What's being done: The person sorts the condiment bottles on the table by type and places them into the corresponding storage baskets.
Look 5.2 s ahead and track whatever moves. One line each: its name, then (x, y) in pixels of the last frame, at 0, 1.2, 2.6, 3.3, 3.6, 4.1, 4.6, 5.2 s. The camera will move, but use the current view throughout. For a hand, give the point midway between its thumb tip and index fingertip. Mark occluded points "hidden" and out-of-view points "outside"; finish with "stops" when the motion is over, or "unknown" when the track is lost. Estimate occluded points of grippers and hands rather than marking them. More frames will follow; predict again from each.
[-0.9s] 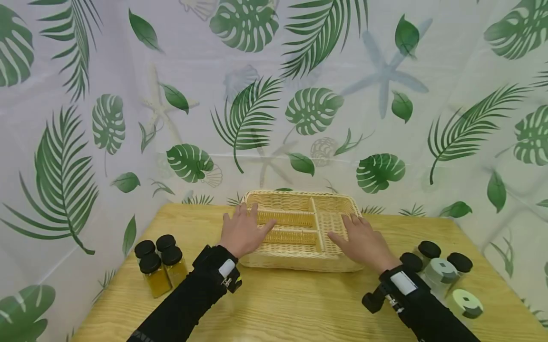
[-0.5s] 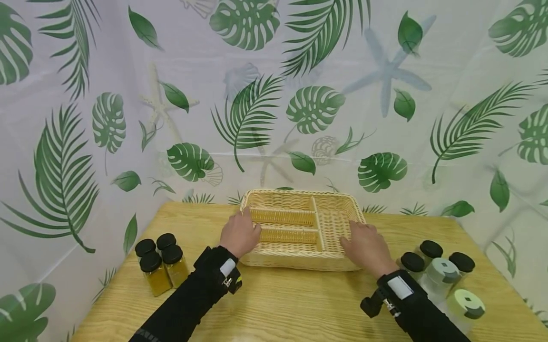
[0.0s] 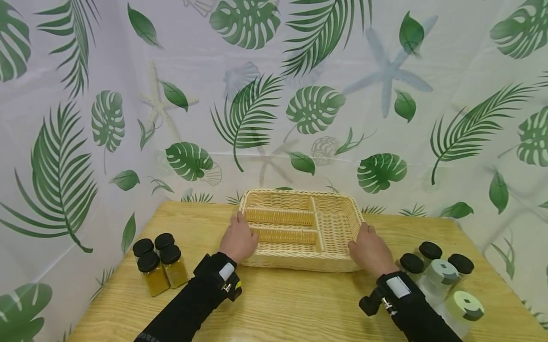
wicker divided basket: (301, 231) (300, 230) (303, 251) (304, 264) (304, 270) (303, 276) stops
left hand: (258, 216) (256, 218) (254, 239) (252, 251) (251, 257) (249, 263) stops
right hand: (359, 228) (364, 230) (376, 251) (380, 264) (381, 270) (383, 276) (378, 276) (411, 257)

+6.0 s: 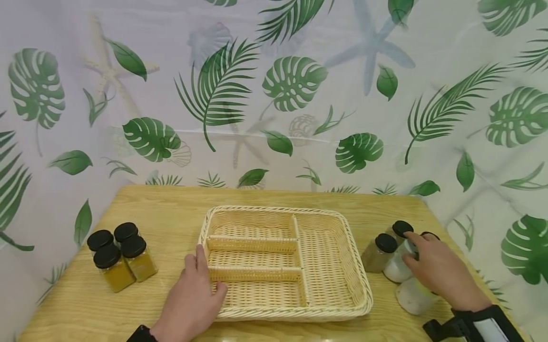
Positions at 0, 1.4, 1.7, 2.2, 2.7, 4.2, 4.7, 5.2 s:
white shaker with blue lid: (401, 261) (418, 247) (415, 239) (377, 229) (342, 227) (324, 236) stops
right hand: (400, 240) (418, 226) (416, 218) (380, 208) (343, 209) (324, 218) (339, 218) (370, 224)

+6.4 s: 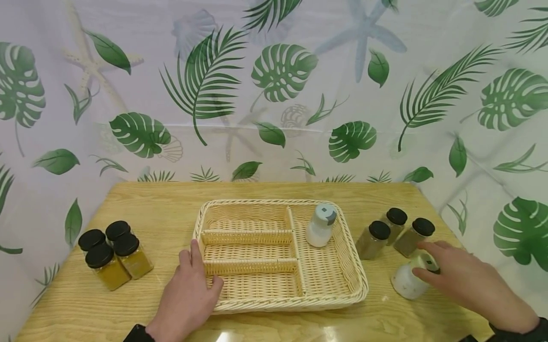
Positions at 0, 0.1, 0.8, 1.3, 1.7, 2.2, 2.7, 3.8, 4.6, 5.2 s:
white shaker with green lid: (414, 276) (413, 276) (411, 277) (411, 270) (402, 260) (384, 251) (363, 247) (329, 253) (329, 256) (333, 253)
right hand: (409, 253) (409, 254) (407, 259) (409, 251) (402, 242) (388, 232) (364, 230) (330, 235) (327, 236) (340, 225)

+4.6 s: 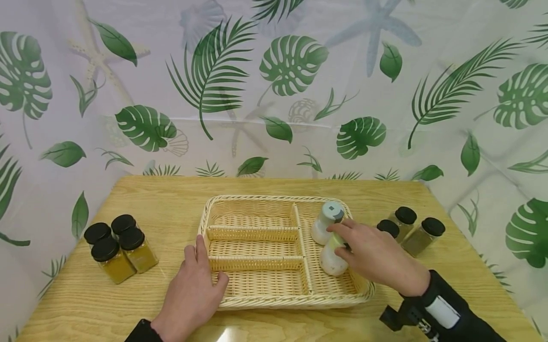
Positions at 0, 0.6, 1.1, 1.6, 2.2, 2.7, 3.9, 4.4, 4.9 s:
brown spice jar with black lid: (386, 229) (386, 229) (386, 229) (380, 240) (376, 239) (378, 236) (362, 190) (319, 184) (279, 187)
right hand: (334, 235) (348, 224) (376, 215) (379, 222) (379, 225) (382, 220) (367, 175) (326, 172) (289, 175)

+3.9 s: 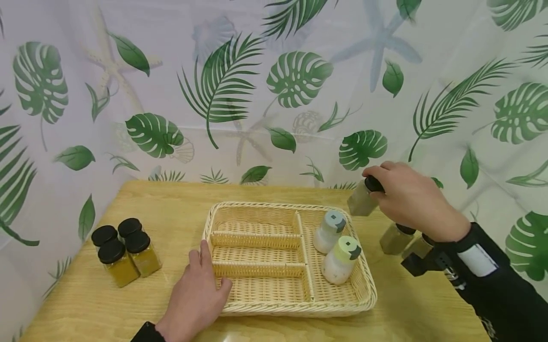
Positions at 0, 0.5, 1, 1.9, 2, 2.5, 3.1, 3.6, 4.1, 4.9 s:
brown spice jar with black lid: (365, 197) (323, 190) (286, 193) (248, 211) (244, 214) (235, 217) (226, 219) (226, 220) (226, 220) (230, 216)
right hand: (368, 183) (329, 180) (293, 182) (256, 198) (253, 200) (246, 203) (238, 207) (236, 210) (235, 210) (282, 198)

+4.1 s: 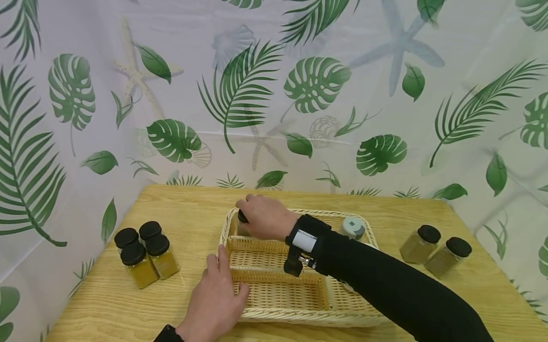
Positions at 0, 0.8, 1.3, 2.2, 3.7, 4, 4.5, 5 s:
brown spice jar with black lid: (420, 244) (420, 244) (420, 244) (420, 244) (423, 242) (422, 239) (420, 232) (413, 216)
right hand: (251, 214) (299, 203) (366, 196) (408, 211) (417, 228) (415, 225) (414, 218) (405, 204)

